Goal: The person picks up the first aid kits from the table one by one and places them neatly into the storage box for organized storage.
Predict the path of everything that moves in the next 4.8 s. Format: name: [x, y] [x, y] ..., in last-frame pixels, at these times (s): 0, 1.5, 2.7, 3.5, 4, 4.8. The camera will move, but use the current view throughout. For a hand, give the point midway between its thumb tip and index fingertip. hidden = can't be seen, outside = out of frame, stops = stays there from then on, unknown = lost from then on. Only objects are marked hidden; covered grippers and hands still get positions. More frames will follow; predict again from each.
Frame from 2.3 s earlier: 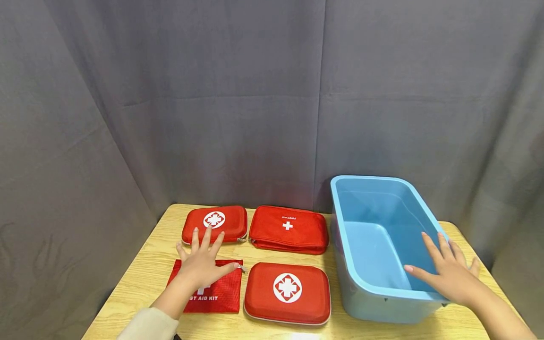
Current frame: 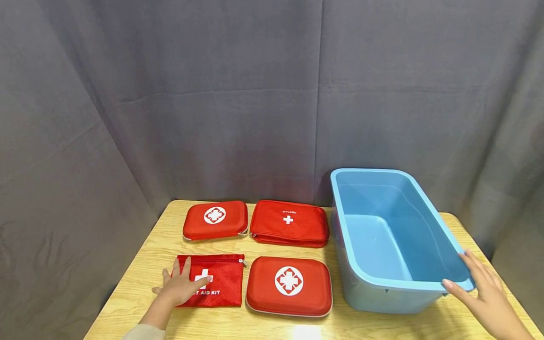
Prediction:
red flat zippered first aid kit pouch: [207, 280] [206, 281] [207, 281] [206, 280] [205, 271] [206, 260]
left hand: [205, 263] [192, 268] [184, 279] [178, 272] [177, 264] [178, 255]
right hand: [443, 260] [449, 270] stops

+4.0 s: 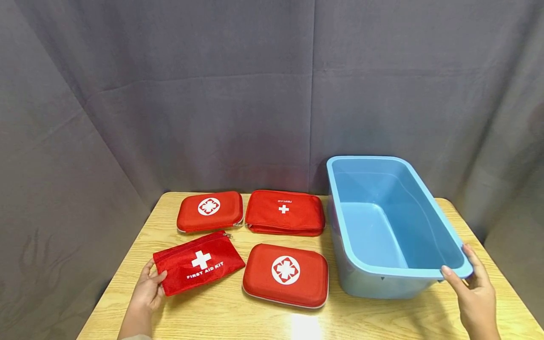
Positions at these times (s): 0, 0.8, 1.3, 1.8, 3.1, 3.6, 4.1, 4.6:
red flat zippered first aid kit pouch: [201, 263] [201, 252] [211, 246] [223, 239] [252, 224] [263, 220] [276, 215] [291, 215]
left hand: [171, 257] [172, 248] [179, 243] [190, 237] [217, 223] [226, 219] [238, 212] [249, 209]

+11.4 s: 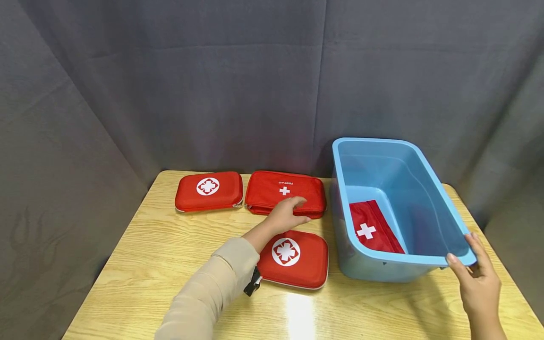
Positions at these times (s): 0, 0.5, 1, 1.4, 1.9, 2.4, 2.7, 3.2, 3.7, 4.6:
large red hard-shell first aid case: [286, 256] [286, 256] [286, 256] [286, 256] [286, 254] [285, 254] [286, 255] [286, 255] [287, 255] [283, 232]
left hand: [307, 207] [286, 220] [277, 224] [272, 227] [265, 228] [262, 237] [262, 237] [261, 236] [261, 230] [254, 213]

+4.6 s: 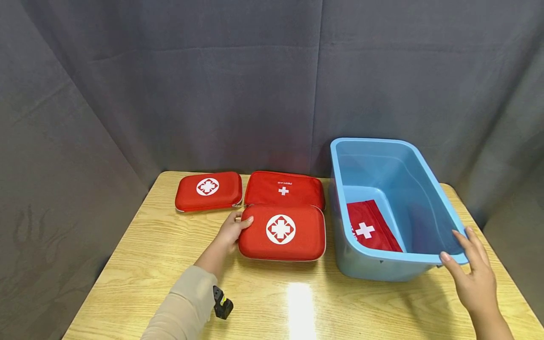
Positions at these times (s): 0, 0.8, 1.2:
large red hard-shell first aid case: [281, 231] [281, 209] [285, 201]
left hand: [253, 213] [250, 197] [253, 190]

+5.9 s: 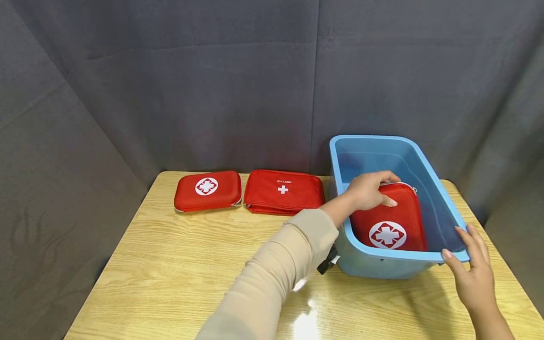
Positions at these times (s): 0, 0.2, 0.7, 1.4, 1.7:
large red hard-shell first aid case: [388, 230] [386, 232] [384, 234] [367, 218] [367, 218]
left hand: [392, 191] [391, 195] [387, 194] [371, 184] [357, 175]

